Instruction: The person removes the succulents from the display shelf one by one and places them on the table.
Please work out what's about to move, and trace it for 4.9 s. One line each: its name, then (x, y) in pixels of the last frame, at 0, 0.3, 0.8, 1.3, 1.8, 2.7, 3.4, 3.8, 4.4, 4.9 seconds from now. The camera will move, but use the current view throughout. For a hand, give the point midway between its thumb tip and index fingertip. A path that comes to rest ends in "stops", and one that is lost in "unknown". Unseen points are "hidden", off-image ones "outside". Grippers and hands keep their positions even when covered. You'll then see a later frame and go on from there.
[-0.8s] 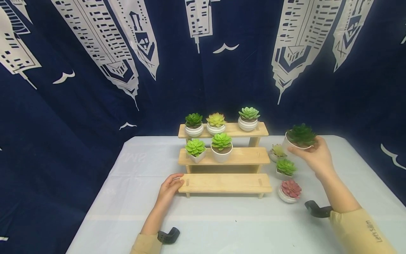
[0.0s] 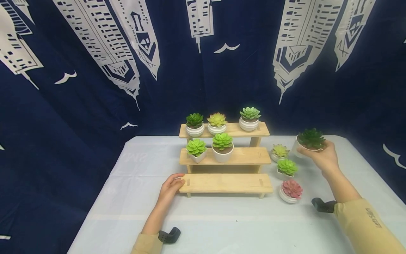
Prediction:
right hand: (314, 144) (314, 146) (313, 150) (312, 152) (310, 151) (317, 141) (310, 135) (299, 135) (278, 139) (259, 146)

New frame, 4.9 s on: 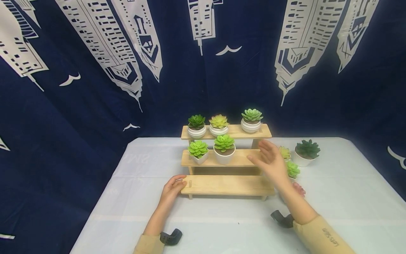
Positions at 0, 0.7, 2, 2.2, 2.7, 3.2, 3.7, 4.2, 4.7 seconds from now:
light green succulent in tall round white pot: (225, 149) (225, 149) (227, 148) (229, 148) (240, 148) (256, 144) (276, 142) (301, 139) (319, 139)
right hand: (261, 148) (239, 153) (234, 151) (236, 150) (246, 150) (262, 147) (283, 144) (306, 142) (325, 141)

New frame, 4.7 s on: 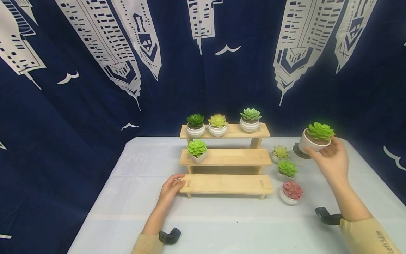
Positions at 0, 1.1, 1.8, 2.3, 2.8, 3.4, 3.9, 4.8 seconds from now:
light green succulent in tall round white pot: (317, 138) (334, 146) (338, 149) (332, 153) (329, 154) stops
right hand: (323, 141) (340, 148) (344, 151) (340, 157) (336, 159) (334, 157) (342, 154) (323, 137)

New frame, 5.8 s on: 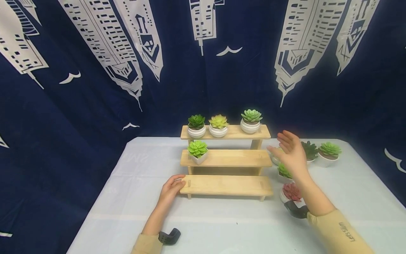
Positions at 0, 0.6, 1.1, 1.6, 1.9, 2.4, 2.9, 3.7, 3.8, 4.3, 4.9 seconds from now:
lime green succulent in angular white pot: (198, 152) (198, 152) (198, 152) (198, 152) (198, 152) (198, 152) (198, 151) (200, 151) (202, 151) (209, 153) (230, 152)
right hand: (281, 138) (261, 143) (245, 144) (231, 148) (224, 151) (212, 153) (207, 154) (208, 153) (209, 154) (218, 155) (239, 155)

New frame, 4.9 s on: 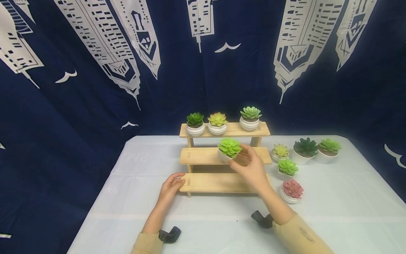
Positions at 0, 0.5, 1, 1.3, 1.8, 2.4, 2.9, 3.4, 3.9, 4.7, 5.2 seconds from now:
lime green succulent in angular white pot: (229, 150) (250, 150) (272, 150) (282, 151) (295, 155) (307, 159) (314, 163) (313, 168) stops
right hand: (238, 153) (260, 153) (282, 152) (293, 154) (307, 157) (318, 163) (325, 167) (325, 172) (320, 174) (323, 165) (319, 153)

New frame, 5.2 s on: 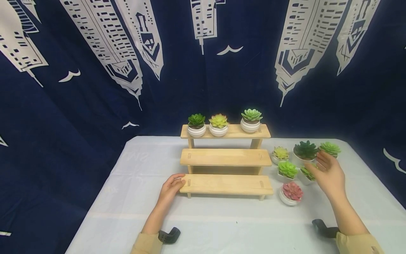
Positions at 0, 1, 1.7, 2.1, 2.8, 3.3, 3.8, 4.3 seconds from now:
pale mint succulent in ribbed white pot: (251, 121) (251, 121) (251, 121) (251, 121) (251, 121) (254, 124) (267, 127) (280, 130)
right hand: (319, 155) (287, 132) (265, 125) (260, 124) (257, 124) (259, 126) (272, 130) (287, 133)

